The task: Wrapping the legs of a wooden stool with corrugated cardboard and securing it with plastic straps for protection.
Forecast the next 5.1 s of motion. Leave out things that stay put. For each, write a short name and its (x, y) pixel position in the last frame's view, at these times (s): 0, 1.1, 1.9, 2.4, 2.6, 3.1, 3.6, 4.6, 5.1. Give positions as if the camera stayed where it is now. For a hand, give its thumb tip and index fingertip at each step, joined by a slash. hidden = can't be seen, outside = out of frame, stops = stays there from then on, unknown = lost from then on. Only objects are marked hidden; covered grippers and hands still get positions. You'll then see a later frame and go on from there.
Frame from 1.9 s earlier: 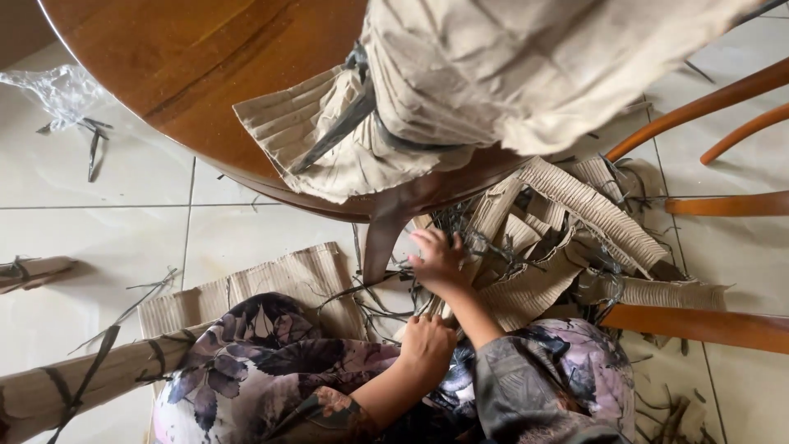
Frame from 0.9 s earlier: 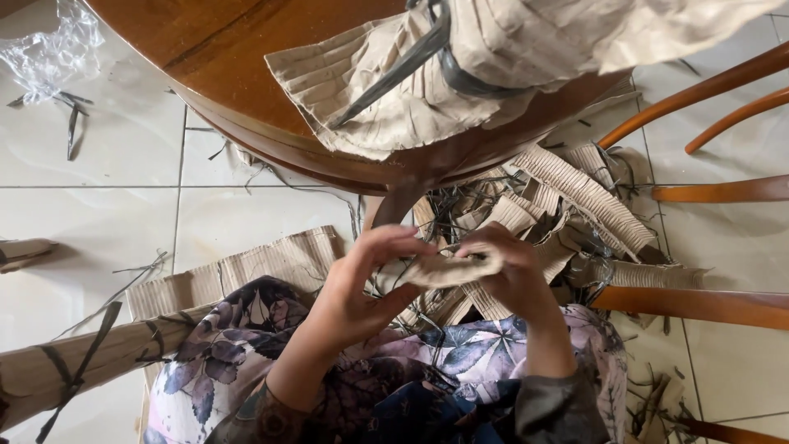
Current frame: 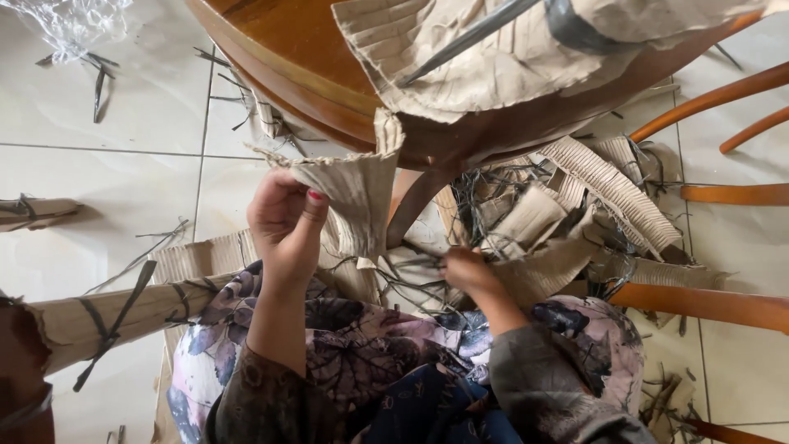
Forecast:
corrugated cardboard strip: (354, 197) (414, 217) (417, 217) (412, 209) (407, 218) (403, 214) (393, 212) (389, 223) (388, 205)
dark grey plastic strap: (425, 257) (447, 235) (475, 224) (438, 204) (423, 196) (384, 176) (361, 167) (361, 157) (405, 193)
left hand: (318, 189)/(313, 184) (390, 197)/(399, 198) (397, 187)/(394, 178) (410, 185)/(394, 166) (418, 178)/(398, 140) (413, 168)/(397, 166) (333, 161)/(339, 179) (322, 184)/(361, 196) (429, 264)/(424, 272)
right hand: (440, 272)/(448, 274) (418, 235)/(429, 237) (512, 209)/(502, 192) (426, 193)/(445, 162) (405, 186)/(430, 190) (404, 182)/(452, 158) (411, 164)/(458, 173) (410, 152)/(469, 167) (397, 147)/(462, 151)

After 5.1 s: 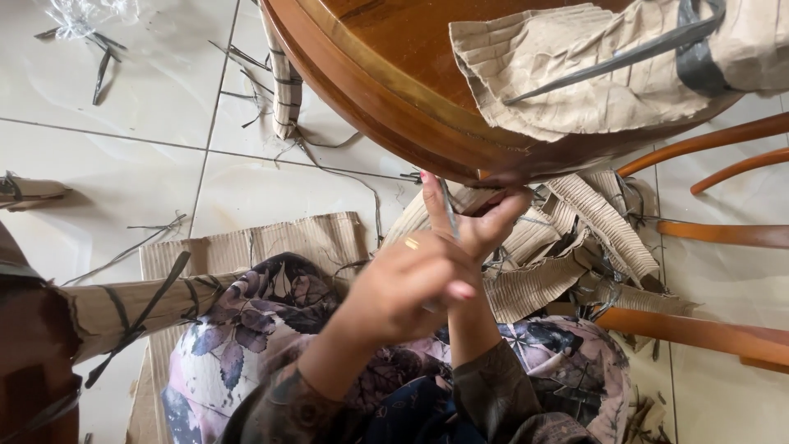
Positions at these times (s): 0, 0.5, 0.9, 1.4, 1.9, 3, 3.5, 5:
corrugated cardboard strip: (411, 222) (421, 218) (437, 205) (441, 207) (441, 207) (430, 231) stops
dark grey plastic strap: (449, 216) (496, 260) (512, 259) (503, 215) (492, 230) (473, 220) (488, 217) (453, 200)
left hand: (473, 286)/(457, 291) (479, 293)/(481, 260) (462, 213)/(473, 212) (463, 217)/(475, 219) (477, 234)/(489, 220) (474, 231)/(482, 239) (479, 228)/(481, 242) (433, 189)/(421, 192)
right hand: (423, 167)/(487, 178) (464, 194)/(477, 227) (486, 200)/(499, 234) (483, 220)/(477, 221) (496, 252)/(491, 255) (479, 240)/(475, 225) (477, 228)/(476, 230) (481, 209)/(462, 216)

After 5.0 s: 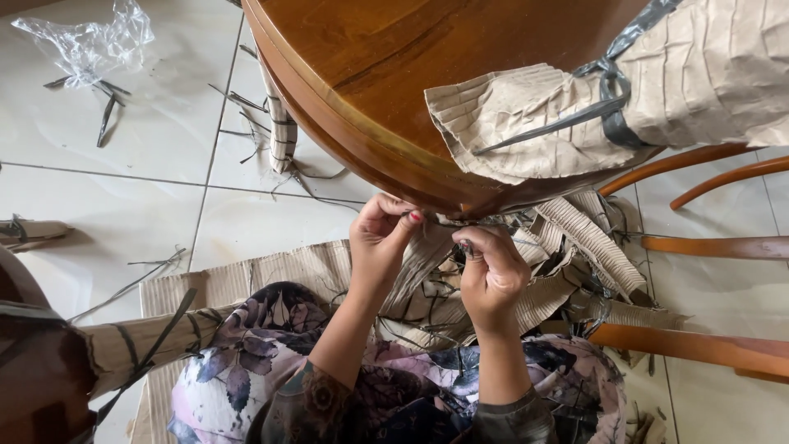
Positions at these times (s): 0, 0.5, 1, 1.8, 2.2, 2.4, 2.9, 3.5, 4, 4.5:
dark grey plastic strap: (441, 222) (438, 225) (426, 231) (442, 215) (440, 221) (449, 227) (436, 237) (433, 218) stops
left hand: (423, 212)/(411, 215) (433, 218)/(433, 221) (411, 204)/(409, 211) (443, 217)/(432, 203) (426, 216)/(428, 220) (444, 220)/(436, 218) (433, 220)/(436, 225) (431, 226)/(436, 221) (416, 210)/(413, 219) (417, 205)/(409, 210)
right hand: (468, 230)/(451, 237) (445, 247)/(429, 251) (417, 253)/(404, 258) (455, 221)/(444, 223) (455, 226)/(442, 228) (465, 239)/(453, 244) (429, 236)/(424, 234) (432, 227)/(444, 223) (441, 220)/(440, 223) (446, 225)/(448, 231)

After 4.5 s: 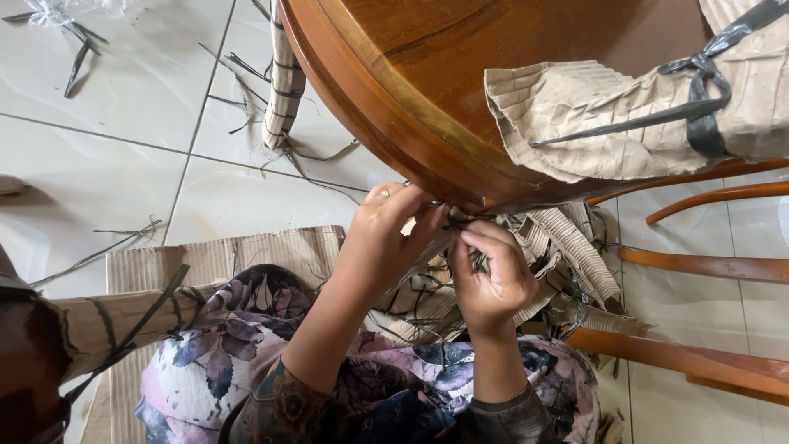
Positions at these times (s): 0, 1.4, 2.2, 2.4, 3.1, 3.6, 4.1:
dark grey plastic strap: hidden hidden hidden hidden hidden (365, 259) (416, 252)
left hand: (442, 204)/(432, 208) (441, 227)/(417, 183) (434, 223)/(405, 202) (427, 226)/(404, 195) (346, 261)/(352, 235) (348, 251)/(348, 233) (403, 276)/(414, 258)
right hand: (462, 227)/(464, 233) (469, 231)/(452, 225) (472, 241)/(473, 237) (470, 246)/(479, 237) (353, 312)/(340, 301) (370, 271)/(364, 283) (411, 260)/(416, 301)

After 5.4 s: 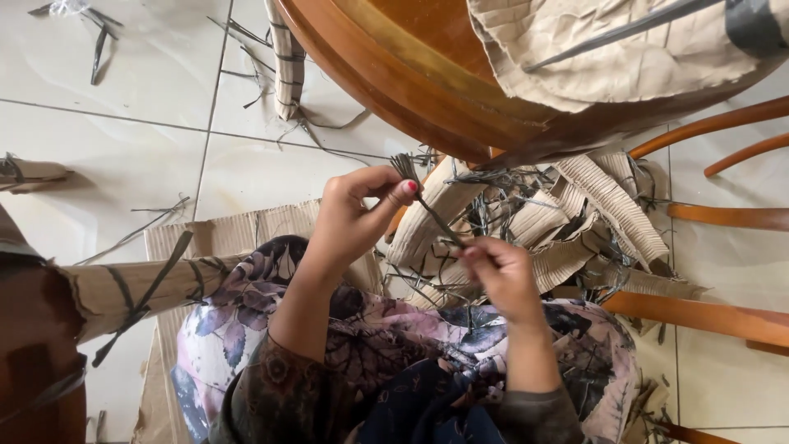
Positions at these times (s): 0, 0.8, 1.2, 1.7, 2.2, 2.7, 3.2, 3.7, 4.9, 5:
corrugated cardboard strip: (434, 207) (442, 199) (436, 195) (421, 203) (437, 185) stops
dark grey plastic strap: (429, 207) (469, 179) (406, 187) (396, 191) (451, 214) (470, 216) (450, 211) (434, 194) (443, 195) (445, 196)
left hand: (413, 184)/(409, 197) (437, 212)/(425, 138) (434, 209)/(419, 191) (390, 196)/(389, 200) (434, 216)/(440, 218) (446, 219)/(461, 216) (447, 207)/(450, 210) (417, 170)/(404, 145) (401, 135)/(411, 157) (402, 135)/(415, 157)
right hand: (465, 245)/(455, 252) (490, 193)/(485, 190) (481, 199)/(475, 204) (444, 201)/(467, 202) (429, 207)/(460, 208) (435, 230)/(436, 238) (460, 209)/(463, 213) (448, 212)/(442, 217) (462, 218)/(462, 233) (455, 221)/(458, 239)

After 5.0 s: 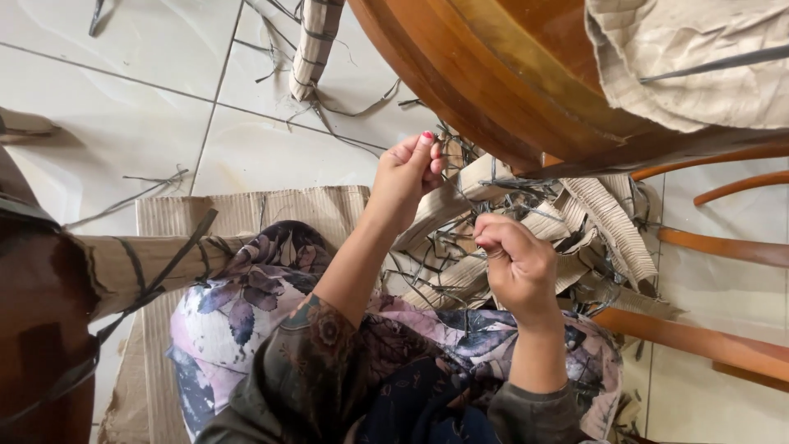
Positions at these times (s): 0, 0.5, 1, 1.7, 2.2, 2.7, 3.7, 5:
dark grey plastic strap: (466, 200) (450, 188) (458, 205) (462, 197) (455, 192) (450, 187) (459, 202) (454, 194)
left hand: (427, 129)/(437, 154) (458, 192)/(449, 178) (457, 199)/(450, 190) (460, 194)/(457, 197) (446, 206)/(454, 151) (452, 210)/(419, 156) (439, 185)/(431, 158) (448, 272)/(460, 255)
right hand: (477, 229)/(475, 246) (458, 235)/(455, 250) (464, 232)/(458, 246) (469, 206)/(464, 205) (468, 202)/(457, 196) (462, 202)/(455, 202) (480, 214)/(499, 222) (453, 273)/(452, 270)

